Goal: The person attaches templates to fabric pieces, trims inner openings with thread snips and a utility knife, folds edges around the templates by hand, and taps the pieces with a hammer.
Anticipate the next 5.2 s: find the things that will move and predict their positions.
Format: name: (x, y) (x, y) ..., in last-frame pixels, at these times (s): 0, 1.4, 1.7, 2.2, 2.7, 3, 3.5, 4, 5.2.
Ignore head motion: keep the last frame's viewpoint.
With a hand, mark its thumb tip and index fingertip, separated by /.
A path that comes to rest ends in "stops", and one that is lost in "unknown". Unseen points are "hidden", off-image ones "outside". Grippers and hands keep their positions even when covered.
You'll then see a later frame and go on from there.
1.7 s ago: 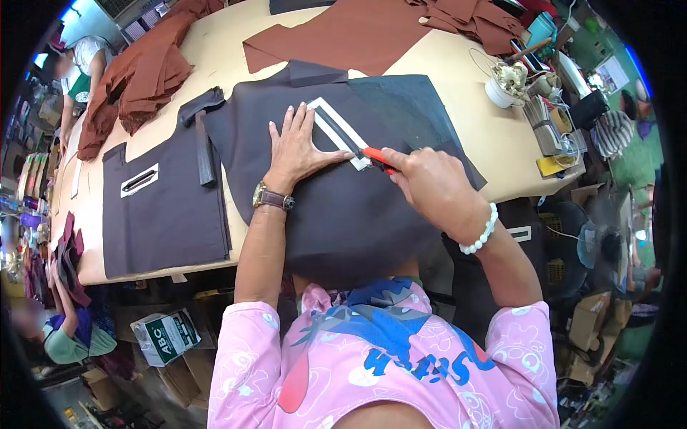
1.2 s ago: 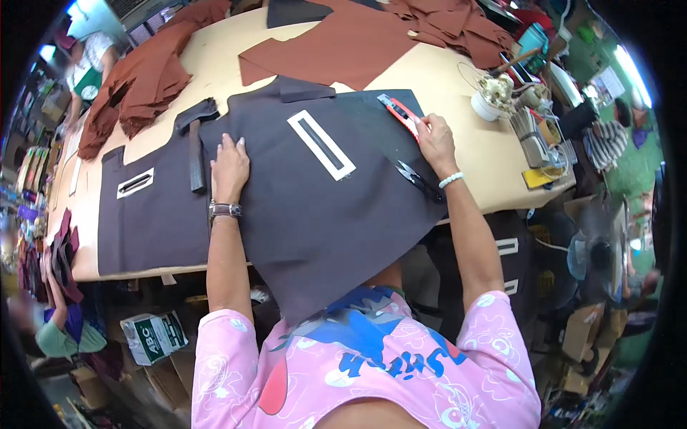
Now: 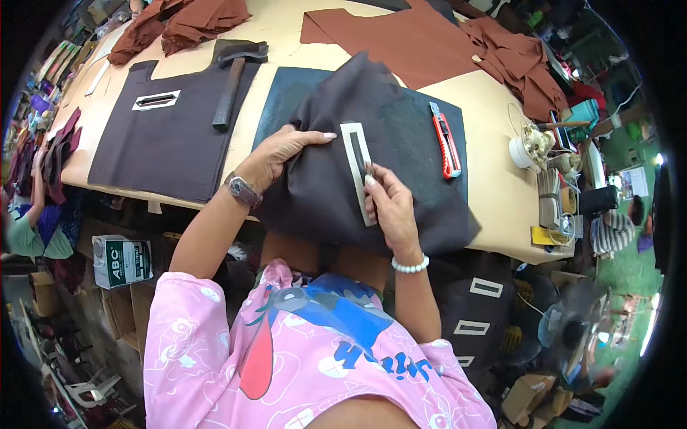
black thread snips: (372, 188) (377, 194) (377, 196) (375, 195) (367, 209) (365, 209) (367, 207) (374, 208) (449, 205)
left hand: (332, 130)/(323, 138) (359, 154)/(354, 138) (359, 157)/(355, 142) (362, 159)/(357, 142) (354, 163)/(347, 151) (354, 172)/(352, 166) (352, 168)/(345, 158) (363, 173)/(362, 167) (352, 171)/(351, 158)
right hand: (369, 177)/(363, 169) (382, 179)/(380, 183) (379, 179)/(379, 184) (377, 181)/(378, 186) (381, 197)/(370, 204) (379, 201)/(368, 208) (383, 197)/(373, 203) (387, 197)/(383, 205) (368, 174)/(375, 171)

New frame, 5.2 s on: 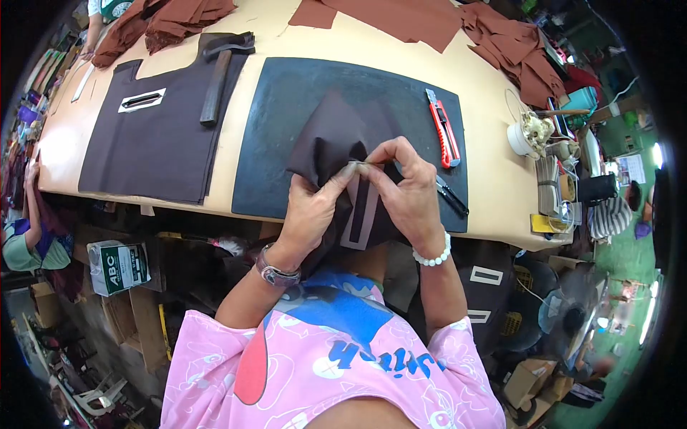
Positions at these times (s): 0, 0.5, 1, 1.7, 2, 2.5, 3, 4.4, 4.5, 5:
dark fabric panel with white slot template: (341, 166) (347, 180) (321, 269) (155, 159) (219, 182) (334, 152) (322, 145) (308, 129) (308, 127) (321, 131)
black thread snips: (450, 195) (450, 195) (450, 195) (451, 192) (447, 189) (391, 217) (395, 201) (373, 194) (367, 190) (376, 189)
left hand: (349, 166)/(347, 152) (340, 156)/(338, 141) (323, 245)/(319, 174) (108, 137)/(114, 136) (230, 148)/(227, 135) (366, 149)/(367, 145) (354, 142)/(357, 139) (351, 145)/(356, 143) (351, 146)/(356, 148) (362, 155)/(366, 162)
right hand: (366, 168)/(373, 164) (386, 211)/(390, 179) (363, 285)/(375, 272) (453, 187)/(459, 177) (443, 190)/(447, 182) (391, 196)/(373, 187) (403, 182)/(387, 161) (380, 174)/(382, 160) (381, 178)/(383, 165) (391, 174)/(401, 158)

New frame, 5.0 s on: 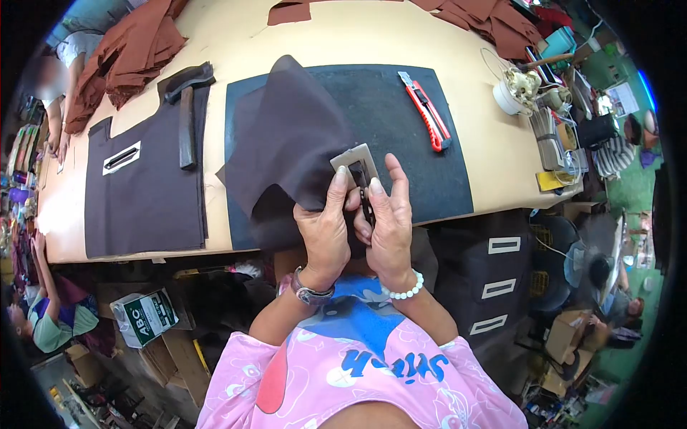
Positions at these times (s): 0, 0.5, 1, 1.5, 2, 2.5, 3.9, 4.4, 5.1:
dark fabric panel with white slot template: (292, 156) (306, 154) (305, 153) (302, 148) (302, 154) (312, 201) (293, 187) (295, 190) (298, 192)
black thread snips: (365, 199) (375, 192) (416, 183) (449, 175) (449, 175) (449, 175) (387, 211) (381, 203) (387, 205)
left hand: (341, 170)/(347, 176) (348, 160)/(350, 156) (341, 153)/(339, 146) (342, 153)/(344, 147) (338, 153)/(338, 145) (304, 199)/(297, 180) (337, 179)/(334, 171) (338, 179)/(335, 170) (342, 179)/(342, 166)
right hand: (377, 182)/(387, 157) (383, 176)/(388, 153) (415, 165)/(418, 149) (361, 147)/(366, 144) (371, 129)/(373, 122) (388, 203)/(382, 166) (380, 212)/(377, 189) (381, 210)/(382, 185) (392, 204)/(383, 182)

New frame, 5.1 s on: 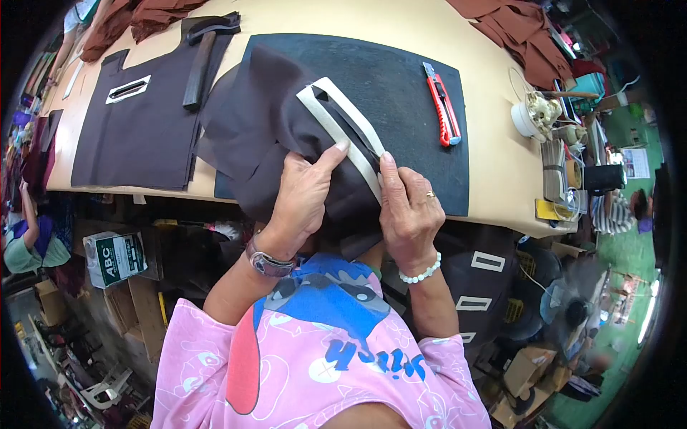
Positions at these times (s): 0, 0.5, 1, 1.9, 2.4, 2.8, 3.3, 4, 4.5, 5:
dark fabric panel with white slot template: (295, 145) (297, 143) (293, 142) (288, 162) (299, 173) (300, 171) (296, 166) (273, 160) (264, 152) (345, 23)
black thread snips: (384, 180) (433, 167) (438, 173) stops
left hand: (344, 142)/(346, 130) (337, 132)/(330, 119) (340, 151)/(338, 133) (344, 163)/(347, 154) (325, 163)/(333, 156) (323, 163)/(334, 157) (293, 151)/(292, 143) (278, 148)/(270, 130) (280, 142)/(268, 124) (310, 65)/(332, 39)
right hand: (390, 181)/(386, 154) (433, 166)/(443, 149) (369, 181)/(373, 146) (373, 173)/(379, 138) (381, 187)/(377, 161) (382, 173)/(395, 143) (352, 162)/(371, 118) (304, 144)/(318, 98) (258, 84)/(266, 67) (481, 56)/(498, 54)

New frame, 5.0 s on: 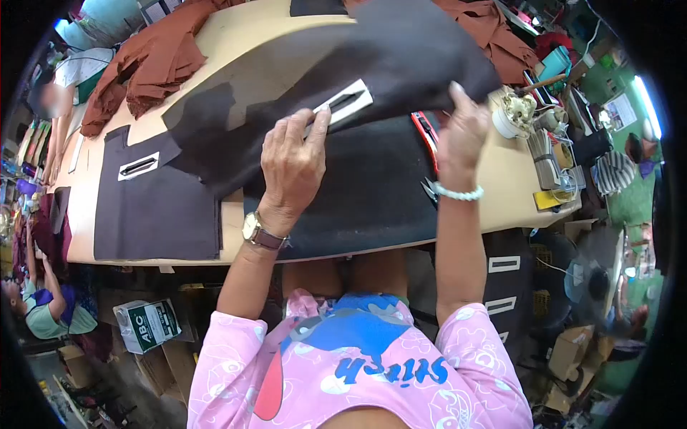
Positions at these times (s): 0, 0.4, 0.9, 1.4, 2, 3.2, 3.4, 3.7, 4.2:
dark fabric panel with white slot template: (333, 91) (339, 165) (343, 168) (344, 169) (339, 171) (349, 169) (345, 168) (263, 135) (191, 110)
left hand: (311, 136)/(326, 110) (366, 204)/(359, 186) (355, 203)/(359, 197) (345, 208)/(344, 201) (301, 219)/(299, 213) (274, 127)/(260, 111) (272, 122)/(270, 114) (144, 114)/(147, 109) (88, 90)/(89, 95)
right hand: (451, 89)/(465, 81) (454, 167)/(459, 151) (386, 204)/(382, 190) (367, 193)/(371, 169) (362, 198)/(372, 164) (305, 146)/(315, 121) (293, 118)/(295, 91) (314, 101)/(312, 92) (265, 5)/(263, 8)

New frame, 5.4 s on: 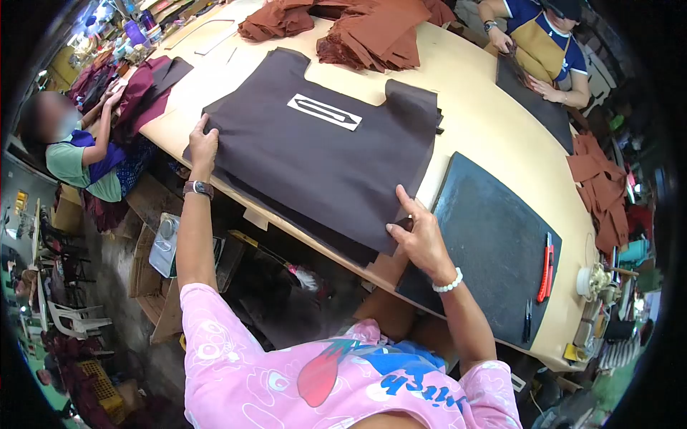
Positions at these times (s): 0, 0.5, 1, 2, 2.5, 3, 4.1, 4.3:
dark fabric panel with white slot template: (322, 150) (307, 159) (315, 157) stops
hammer with dark handle: (412, 150) (412, 150) (412, 150) (415, 133) (415, 134) (429, 154) (407, 145) (407, 145)
left hand: (214, 132)/(206, 116) (212, 144)/(203, 128) (299, 109)/(309, 100) (288, 100)/(296, 100) (364, 146)/(359, 119) (370, 153)/(357, 116) (354, 139)/(361, 114) (383, 148)/(398, 125)
right hand: (391, 229)/(400, 188) (370, 245)/(383, 206) (378, 176)/(374, 146) (411, 145)/(412, 159) (415, 144)/(423, 141) (421, 155)/(436, 130) (409, 263)/(424, 236) (467, 329)/(488, 314)

